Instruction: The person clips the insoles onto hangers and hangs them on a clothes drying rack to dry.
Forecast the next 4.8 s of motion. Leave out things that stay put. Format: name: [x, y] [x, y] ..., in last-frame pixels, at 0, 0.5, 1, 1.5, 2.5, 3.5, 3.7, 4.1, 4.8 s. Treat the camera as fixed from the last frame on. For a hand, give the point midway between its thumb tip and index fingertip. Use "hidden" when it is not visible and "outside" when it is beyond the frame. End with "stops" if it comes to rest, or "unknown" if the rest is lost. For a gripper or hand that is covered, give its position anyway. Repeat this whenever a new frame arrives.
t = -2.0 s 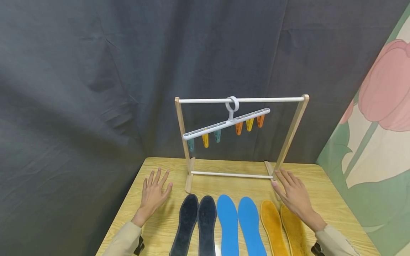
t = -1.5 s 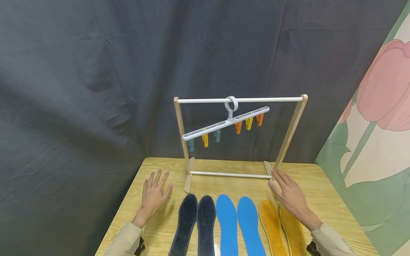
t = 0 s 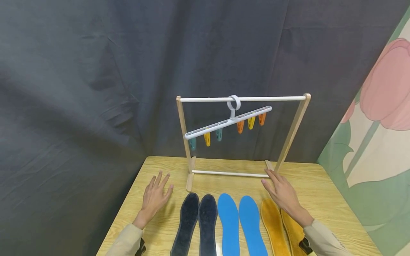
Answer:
left hand: [175, 181] [176, 181] [177, 182] [178, 184] [180, 189] [182, 192] [183, 193] [184, 195] [186, 198]
right hand: [268, 176] [265, 175] [261, 174] [253, 173] [242, 170] [230, 166] [227, 166] [223, 165] [217, 163]

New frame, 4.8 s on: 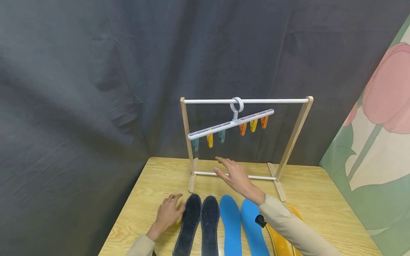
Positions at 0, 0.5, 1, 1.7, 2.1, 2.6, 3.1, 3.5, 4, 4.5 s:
left hand: [188, 199] [190, 203] [191, 205] [194, 208] [194, 210] [196, 210] [195, 209] [194, 208] [193, 203] [191, 202]
right hand: [220, 164] [214, 160] [207, 156] [204, 147] [203, 142] [202, 140] stops

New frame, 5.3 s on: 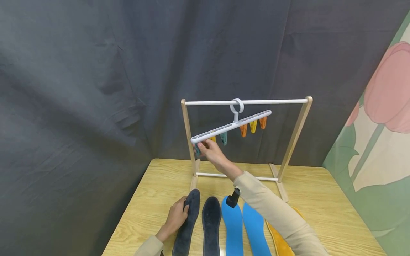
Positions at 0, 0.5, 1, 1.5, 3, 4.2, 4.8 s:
dark navy insole: [187, 225] [187, 221] [187, 218] [185, 213] [192, 192] [195, 187] [197, 185]
left hand: [192, 200] [193, 196] [193, 193] [191, 189] [193, 175] [195, 172] [196, 170]

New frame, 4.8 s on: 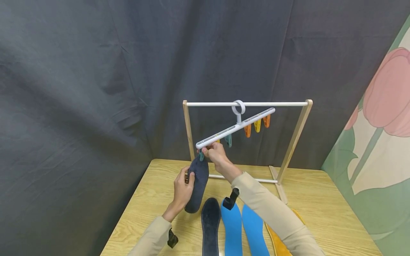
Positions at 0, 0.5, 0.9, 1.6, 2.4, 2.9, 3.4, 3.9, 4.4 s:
dark navy insole: [198, 185] [198, 184] [198, 184] [199, 185] [202, 182] [204, 181] [207, 180] [205, 175] [205, 175]
left hand: [197, 170] [197, 170] [197, 169] [198, 170] [200, 174] [199, 177] [200, 182] [201, 187] [205, 195]
right hand: [205, 148] [205, 148] [205, 148] [206, 149] [209, 150] [210, 149] [210, 150] [212, 149] [214, 151]

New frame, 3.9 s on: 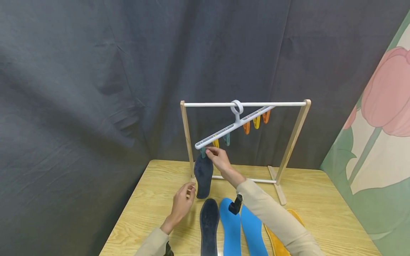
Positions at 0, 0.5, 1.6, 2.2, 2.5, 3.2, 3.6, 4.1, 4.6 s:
left hand: [200, 187] [204, 196] [210, 207] [211, 210] [211, 211] stops
right hand: [210, 150] [213, 151] [216, 154] [216, 151] [215, 150] [216, 146] [217, 143] stops

